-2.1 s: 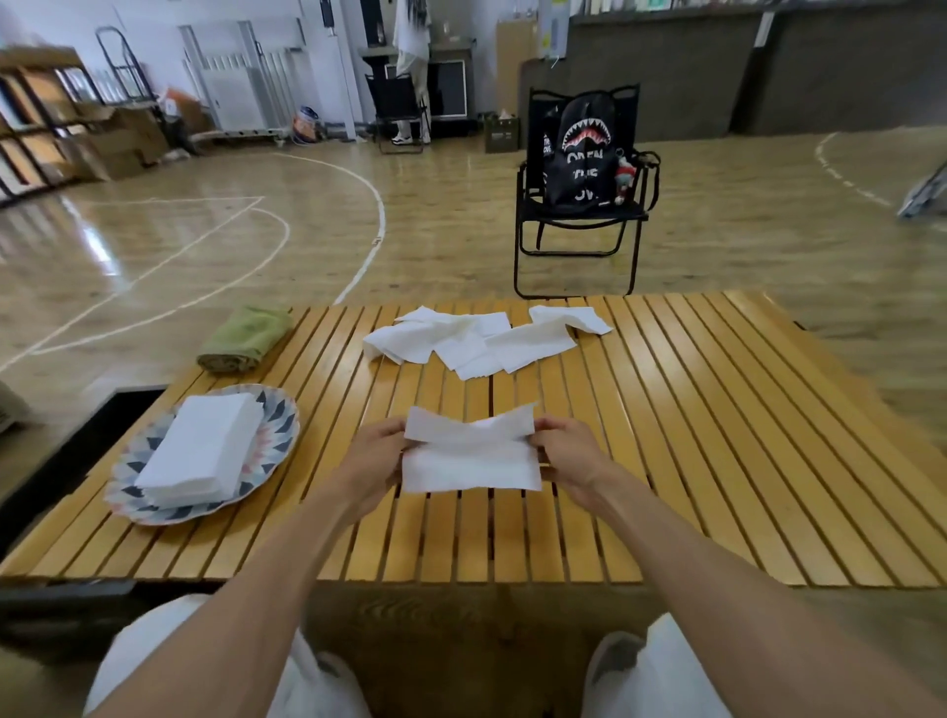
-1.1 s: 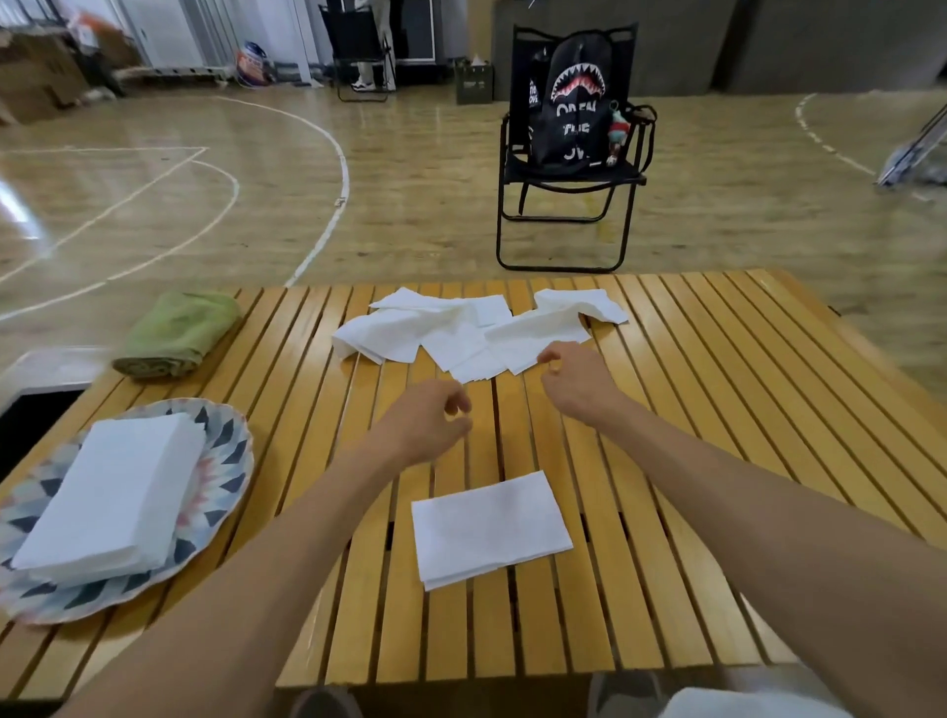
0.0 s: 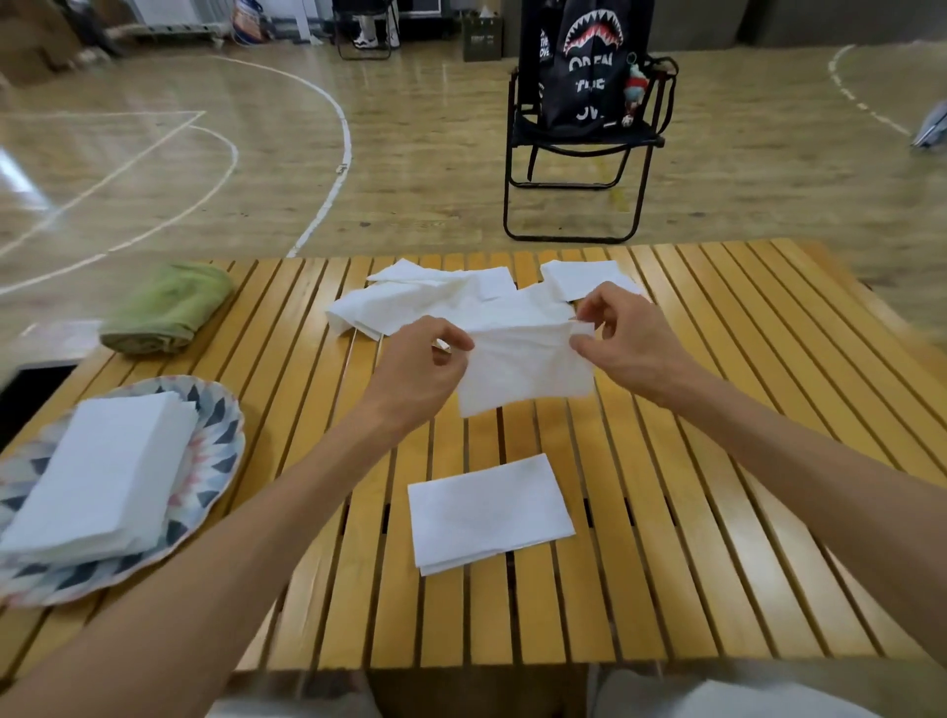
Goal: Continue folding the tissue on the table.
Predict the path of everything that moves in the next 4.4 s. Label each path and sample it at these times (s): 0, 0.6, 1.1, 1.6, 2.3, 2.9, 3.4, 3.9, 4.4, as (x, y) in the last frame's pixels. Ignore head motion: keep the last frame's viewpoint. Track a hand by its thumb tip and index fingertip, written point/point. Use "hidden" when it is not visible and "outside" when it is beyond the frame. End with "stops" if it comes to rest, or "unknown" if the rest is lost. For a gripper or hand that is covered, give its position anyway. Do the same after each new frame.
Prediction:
white paper tissue: (525, 360) (495, 483) (487, 500) (491, 511) (488, 485) stops
white paper tissue: (586, 277) (586, 277) (586, 277) (586, 277) (586, 277) (595, 276) (532, 302) (517, 366) (489, 342)
left hand: (463, 349)/(473, 340) (432, 476)/(437, 444) (428, 512)/(426, 474) (451, 507)/(452, 474) (476, 421)/(470, 400) (507, 356)/(505, 329) (545, 316)/(499, 264) (510, 302)/(526, 316) (446, 297)/(452, 295)
right hand: (577, 339)/(580, 321) (549, 455)/(548, 451) (532, 456)/(530, 446) (522, 467)/(514, 454) (536, 359)/(532, 340) (562, 315)/(570, 288) (570, 299)/(554, 263) (539, 289)/(525, 256) (545, 322)/(530, 334)

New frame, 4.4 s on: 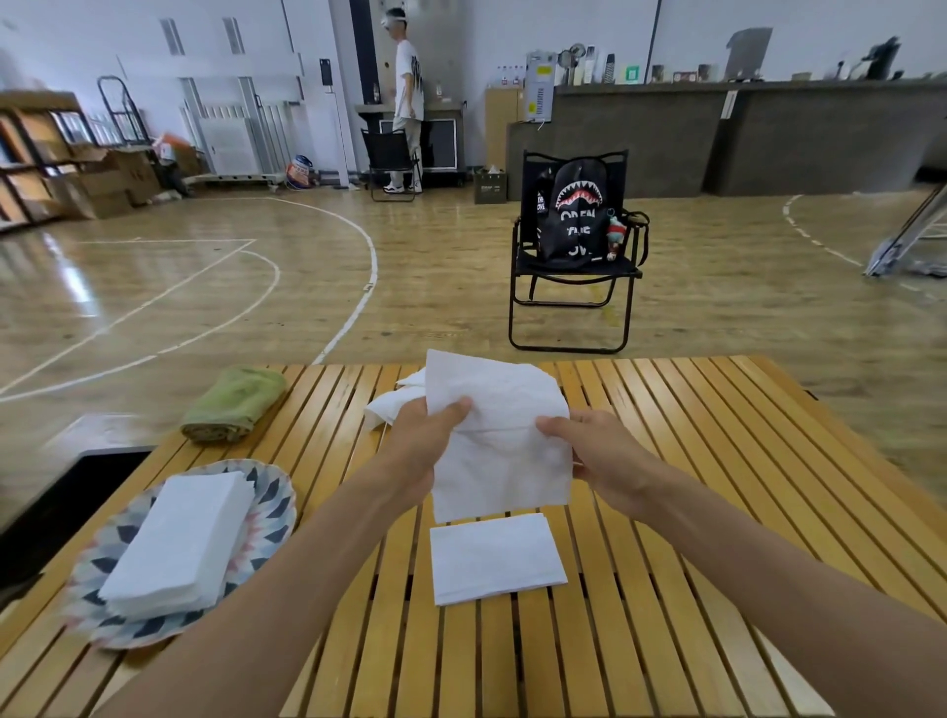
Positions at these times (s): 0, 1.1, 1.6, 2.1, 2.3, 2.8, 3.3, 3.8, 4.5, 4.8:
white paper tissue: (499, 434) (502, 435) (495, 464) (495, 455) (495, 438) (492, 510) (497, 551) stops
left hand: (469, 399)/(472, 398) (441, 426)/(446, 389) (451, 446)/(436, 408) (441, 435)/(446, 438) (434, 436)/(451, 437) (437, 519)/(448, 501) (443, 563)/(448, 542) (449, 565)/(448, 538) (482, 546)/(476, 520) (471, 472)/(466, 449)
right hand: (540, 419)/(529, 428) (566, 426)/(544, 424) (543, 459)/(544, 431) (557, 442)/(549, 440) (569, 433)/(544, 443) (551, 516)/(538, 505) (551, 546)/(539, 544) (543, 547)/(539, 544) (506, 540)/(510, 535) (512, 469)/(506, 457)

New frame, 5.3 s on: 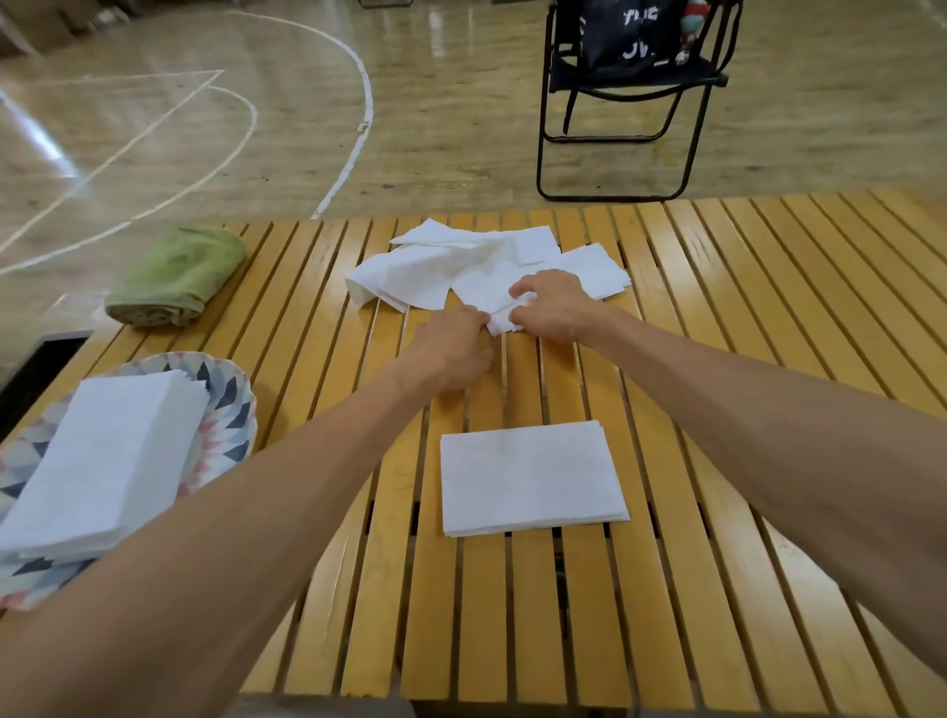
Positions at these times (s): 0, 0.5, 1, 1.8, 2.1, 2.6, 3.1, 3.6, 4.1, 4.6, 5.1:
white paper tissue: (485, 286) (489, 288) (497, 287) (513, 356) (533, 373) (538, 467) (531, 473) (530, 478) (521, 474) stops
left hand: (484, 345)/(491, 328) (479, 352)/(485, 327) (478, 351)/(490, 310) (484, 346)/(463, 299) (454, 384)/(461, 370) (463, 451)/(456, 471) (454, 454)/(450, 464) (488, 461)/(491, 434) (494, 480)/(499, 438) (419, 366)/(420, 332) (476, 337)/(483, 308)
right hand: (517, 315)/(510, 295) (518, 300)/(514, 281) (519, 299)/(518, 279) (562, 323)/(558, 340) (590, 363)/(576, 352) (602, 455)/(613, 476) (596, 460)/(607, 481) (566, 467)/(562, 436) (546, 485)/(537, 444) (515, 403)/(509, 382) (558, 321)/(552, 304)

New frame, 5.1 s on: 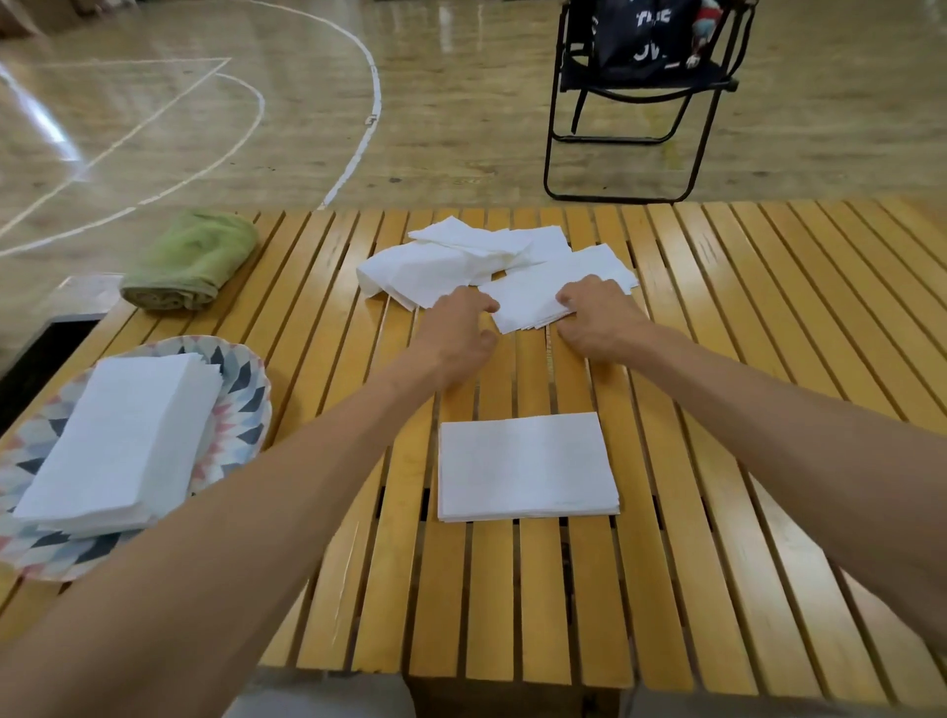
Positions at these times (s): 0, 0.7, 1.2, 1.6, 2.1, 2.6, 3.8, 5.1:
white paper tissue: (545, 290) (545, 351) (555, 352) (558, 352) (549, 366) (535, 404) (534, 459) (535, 473)
left hand: (487, 330)/(494, 301) (484, 341)/(482, 328) (486, 331)/(491, 327) (499, 320)/(503, 318) (473, 337)/(473, 343) (460, 418)/(425, 345) (454, 435)/(455, 444) (504, 448)/(503, 403)
right hand: (567, 317)/(561, 299) (593, 324)/(587, 308) (593, 319)/(584, 306) (598, 324)/(589, 311) (627, 324)/(608, 346) (602, 404)/(622, 355) (599, 440)/(601, 436) (573, 454)/(611, 452)

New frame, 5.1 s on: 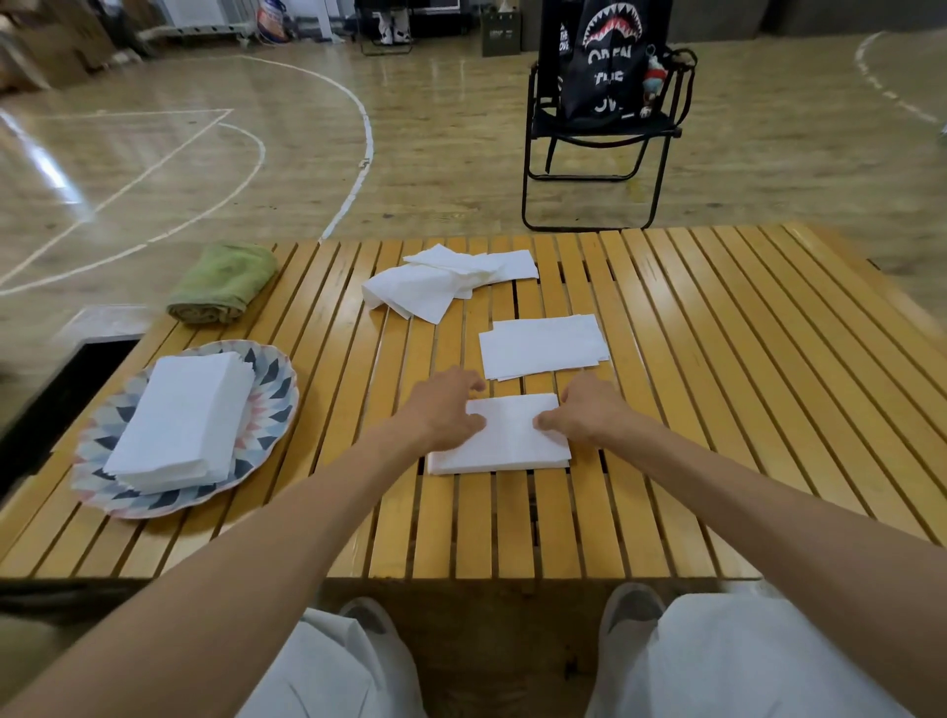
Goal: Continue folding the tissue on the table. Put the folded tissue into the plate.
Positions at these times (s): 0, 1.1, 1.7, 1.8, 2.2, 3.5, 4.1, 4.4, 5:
stack of folded white tissues: hidden (501, 372) (498, 364) (494, 359) (380, 345) (182, 410) (205, 409) (177, 412) (177, 412)
white paper tissue: (543, 345) (543, 345) (543, 345) (543, 345) (543, 345) (543, 345) (543, 345) (543, 345) (523, 350)
left hand: (483, 417)/(482, 384) (489, 390)/(506, 351) (485, 387)/(503, 347) (475, 377)/(494, 346) (344, 351)/(351, 331) (143, 411)/(125, 372) (187, 396)/(199, 353) (370, 378)/(382, 348) (502, 344)/(494, 318)
right hand: (537, 420)/(564, 415) (501, 396)/(491, 368) (502, 389)/(492, 364) (502, 381)/(490, 361) (390, 354)/(385, 338) (197, 394)/(218, 358) (214, 394)/(221, 376) (418, 364)/(419, 356) (557, 335)/(543, 313)

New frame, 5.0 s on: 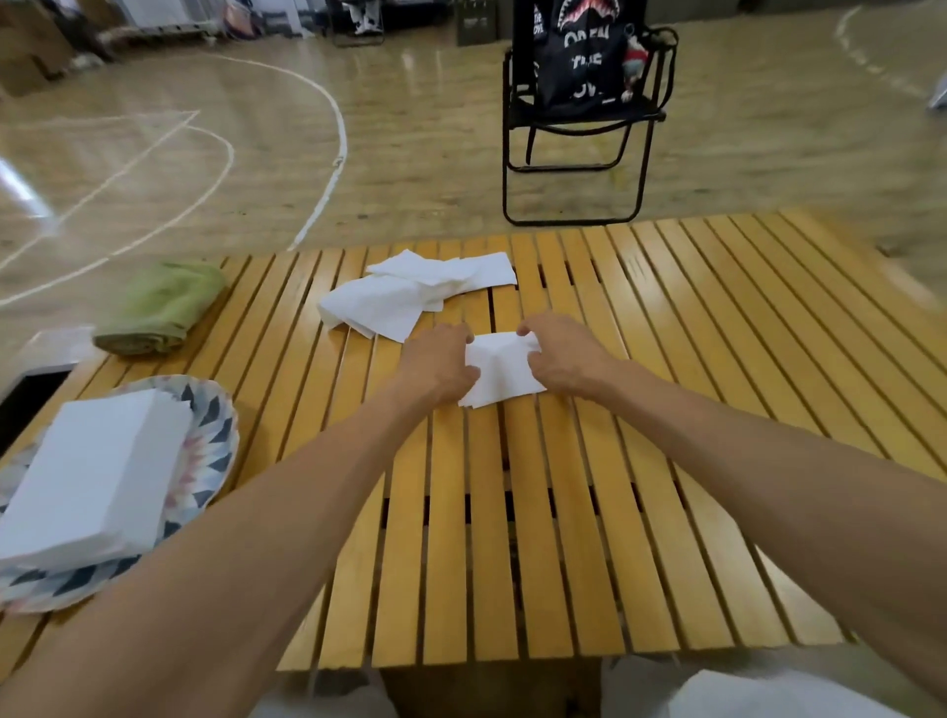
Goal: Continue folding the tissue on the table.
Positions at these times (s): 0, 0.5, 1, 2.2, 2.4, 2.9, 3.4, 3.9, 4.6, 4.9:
white paper tissue: (503, 366) (504, 366) (492, 398) (488, 481) (488, 481) (488, 481) hidden hidden hidden hidden
white paper tissue: hidden hidden (499, 365) (507, 375) (503, 377) (494, 376) (485, 468) (488, 479) stops
white paper tissue: hidden hidden hidden hidden hidden hidden (524, 382) (524, 382) (525, 392) (517, 400)
left hand: (476, 365)/(467, 334) (465, 361)/(466, 355) (428, 408)/(435, 407) (487, 401)/(482, 394) (478, 394)/(480, 396) (430, 342)/(430, 345) (422, 431)/(417, 426) (433, 460)/(430, 439) (477, 398)/(488, 382) (466, 406)/(477, 392)
right hand: (538, 352)/(521, 326) (531, 343)/(520, 337) (536, 400)/(534, 399) (530, 387)/(531, 386) (524, 397)/(524, 386) (536, 363)/(540, 365) (526, 444)/(534, 437) (526, 457)/(539, 435) (571, 363)/(557, 349) (566, 384)/(565, 383)

